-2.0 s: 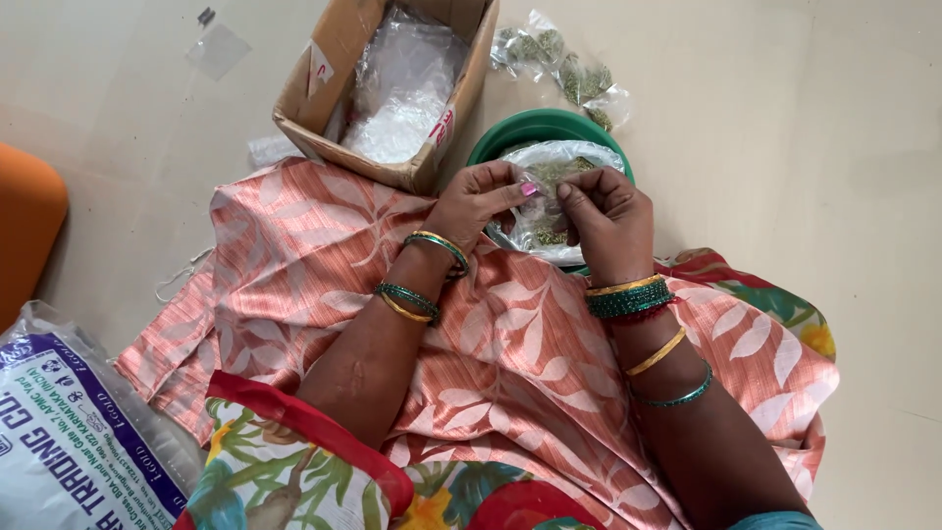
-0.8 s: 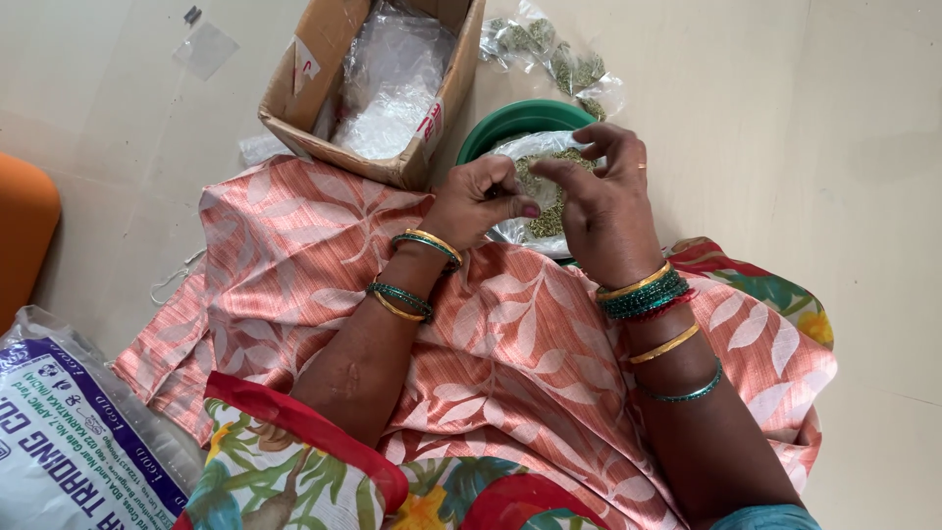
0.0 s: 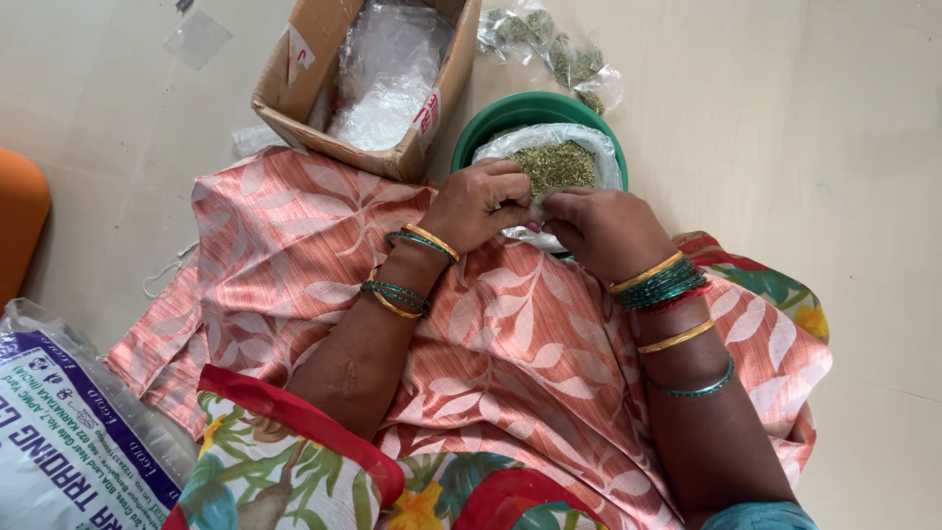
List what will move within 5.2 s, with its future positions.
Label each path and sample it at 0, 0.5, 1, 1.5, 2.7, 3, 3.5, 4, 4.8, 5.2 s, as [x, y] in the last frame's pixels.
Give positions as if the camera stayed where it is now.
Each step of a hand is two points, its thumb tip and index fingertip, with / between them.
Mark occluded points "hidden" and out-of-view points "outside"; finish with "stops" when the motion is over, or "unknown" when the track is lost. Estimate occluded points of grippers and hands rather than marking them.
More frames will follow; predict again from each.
small clear plastic seed pouch: [536, 209] [529, 211] [529, 213] [518, 194] [525, 197] [524, 198] [501, 173] [512, 180] [520, 190] [515, 188]
left hand: [533, 219]/[519, 201] [543, 237]/[559, 180] [538, 247]/[559, 192] [548, 229]/[541, 196] [546, 236]/[547, 188] [545, 239]/[548, 187] [530, 204]/[525, 159] [533, 214]/[533, 166] [542, 228]/[544, 171] [531, 226]/[540, 175]
right hand: [553, 230]/[547, 211] [555, 235]/[519, 208] [553, 247]/[519, 223] [600, 179]/[582, 168] [554, 190]/[548, 172] [551, 190]/[536, 177] [548, 217]/[534, 188] [558, 194]/[551, 191] [582, 169]/[569, 158] [537, 223]/[527, 204]

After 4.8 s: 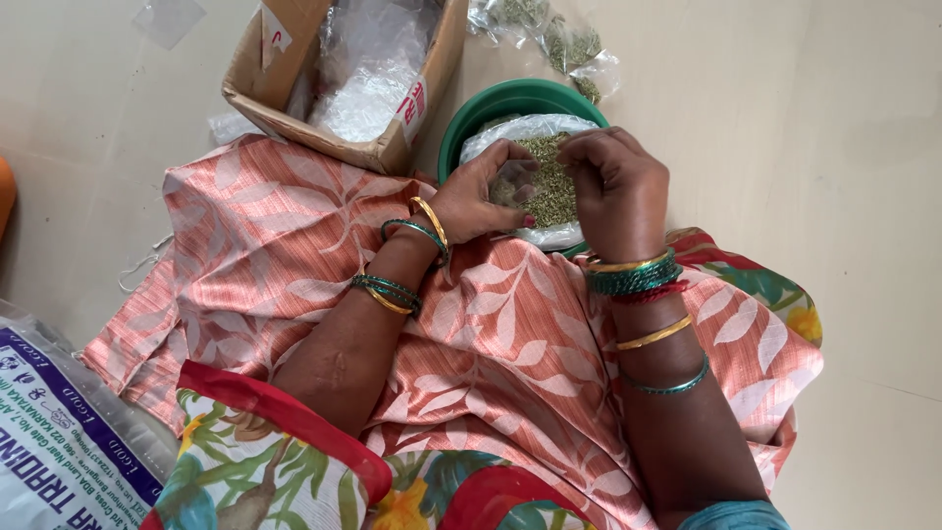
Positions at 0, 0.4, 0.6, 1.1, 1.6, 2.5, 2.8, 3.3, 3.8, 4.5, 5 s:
small clear plastic seed pouch: [511, 184] [502, 184] [501, 186] [511, 188] [499, 181] [511, 180] [512, 180] [617, 69] [657, 62] outside outside
left hand: [533, 223]/[535, 166] [522, 221]/[531, 169] [522, 222]/[530, 170] [527, 223]/[532, 169] [527, 218]/[528, 159] [523, 203]/[529, 185] [527, 210]/[529, 192] [535, 202]/[550, 142] [531, 171]/[533, 123] [534, 173]/[531, 119] [532, 178]/[525, 119]
right hand: [573, 163]/[560, 152] [528, 218]/[518, 199] [544, 199]/[540, 193] [538, 183]/[528, 170] [565, 169]/[554, 152] [549, 196]/[546, 183] [531, 197]/[534, 184] [647, 85]/[661, 42] [668, 98]/[653, 81] [611, 32]/[573, 19] [609, 91]/[623, 90]

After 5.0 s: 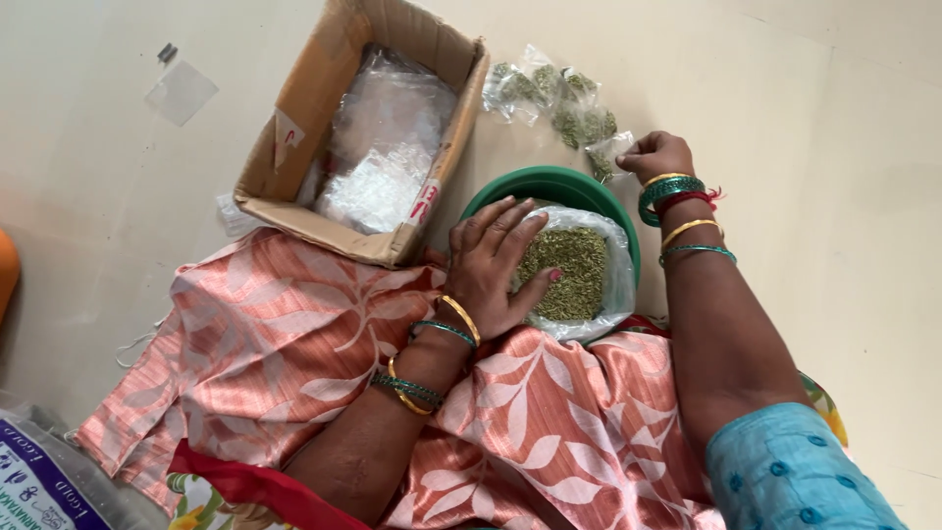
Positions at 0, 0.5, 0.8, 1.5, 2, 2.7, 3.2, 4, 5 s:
small clear plastic seed pouch: [608, 158] [661, 85] [594, 105] stops
small clear plastic seed pouch: hidden hidden hidden hidden [413, 99] [542, 234] [535, 242] [535, 244] [520, 244]
left hand: [548, 272]/[541, 216] [559, 274]/[552, 218] [557, 277]/[561, 233] [398, 120]/[396, 102] [407, 99]/[400, 81] [525, 235]/[519, 238] [544, 258]/[507, 258] [545, 274]/[513, 262] [513, 239]/[510, 231]
right hand: [618, 157]/[632, 155] [669, 107]/[661, 89] [658, 126]/[628, 105] [639, 153]/[638, 144] [633, 157]/[633, 142] [559, 219]/[566, 226] [569, 252]/[549, 238] [550, 239]/[546, 230] [542, 277]/[521, 247]

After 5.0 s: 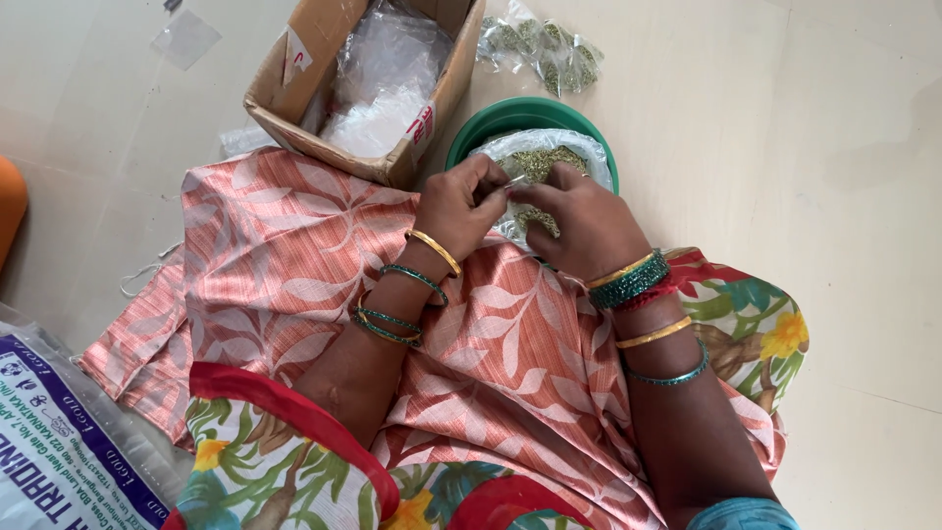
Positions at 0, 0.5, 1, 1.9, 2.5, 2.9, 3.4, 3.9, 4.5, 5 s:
left hand: [505, 192]/[503, 184] [513, 209]/[499, 203] [510, 215]/[503, 204] [527, 226]/[535, 182] [521, 210]/[521, 164] [520, 211]/[524, 168] [520, 222]/[527, 178] [511, 227]/[525, 179] stops
right hand: [533, 228]/[514, 197] [526, 266]/[526, 262] [518, 256]/[521, 245] [557, 206]/[536, 194] [537, 219]/[525, 206] [535, 218]/[525, 209] [557, 193]/[556, 177] [529, 194]/[522, 180] [536, 193]/[528, 178] [543, 224]/[523, 213]

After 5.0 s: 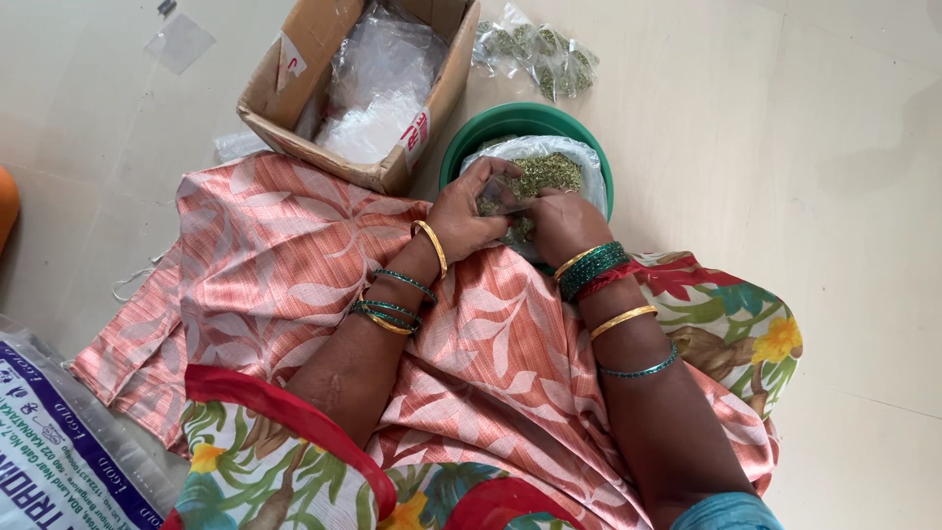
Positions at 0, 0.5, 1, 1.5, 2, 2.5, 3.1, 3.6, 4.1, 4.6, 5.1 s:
small clear plastic seed pouch: [500, 197] [498, 198] [498, 201] [499, 199] [497, 200] [499, 200] [497, 198] [502, 200] [517, 207] [524, 206] [635, 105]
left hand: [503, 224]/[517, 176] [504, 225]/[516, 177] [505, 225]/[513, 176] [504, 225]/[514, 176] [500, 225]/[512, 177] [502, 224]/[513, 176] [503, 225]/[513, 174] [509, 227]/[519, 171] [518, 230]/[531, 199] [517, 216]/[523, 202] [532, 217]/[530, 178]
right hand: [537, 224]/[517, 213] [542, 195]/[542, 181] [524, 194]/[517, 176] [546, 178]/[538, 166] [532, 221]/[523, 215] [528, 193]/[525, 178] [527, 196]/[513, 187] [558, 196]/[516, 171] [540, 206]/[536, 198] [519, 217]/[529, 207] [661, 83]/[696, 53]

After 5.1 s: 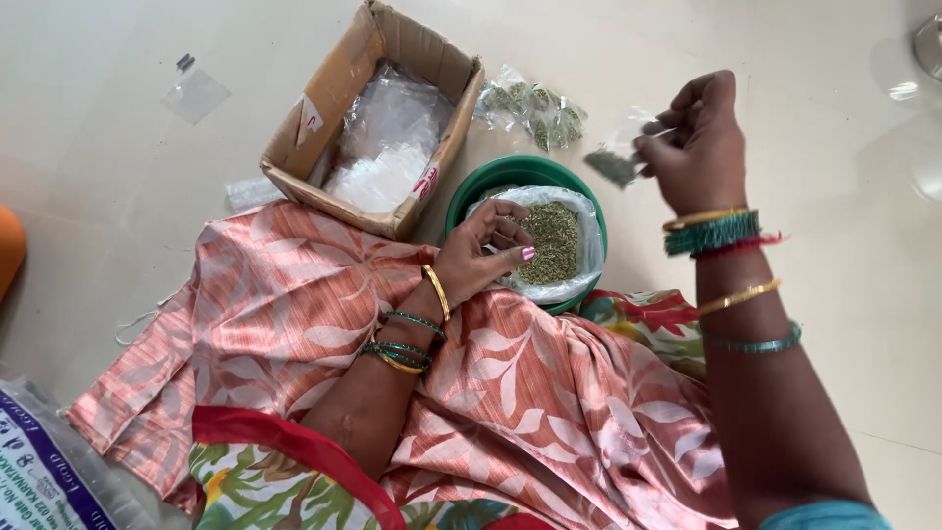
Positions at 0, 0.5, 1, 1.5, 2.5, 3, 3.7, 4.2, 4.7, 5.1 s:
small clear plastic seed pouch: [618, 155] [625, 138] [574, 119] stops
empty clear plastic pouch: hidden hidden hidden hidden [506, 157] [529, 222] [525, 249] [509, 252] stops
left hand: [529, 255]/[527, 218] [530, 260]/[532, 238] [513, 240]/[513, 222] [404, 153]/[426, 134] [492, 170]/[491, 171] [521, 218]/[517, 229] [525, 247]/[506, 250] [513, 241]/[512, 242] [512, 223]/[505, 219] [534, 278]/[541, 195]
right hand: [641, 134]/[670, 108] [628, 152]/[633, 130] [601, 155]/[582, 118] [680, 131]/[677, 114] [597, 165]/[570, 161] [546, 210]/[549, 220] [534, 244]/[529, 235] [526, 278]/[525, 268] [523, 256]/[515, 234] [526, 260]/[521, 247]

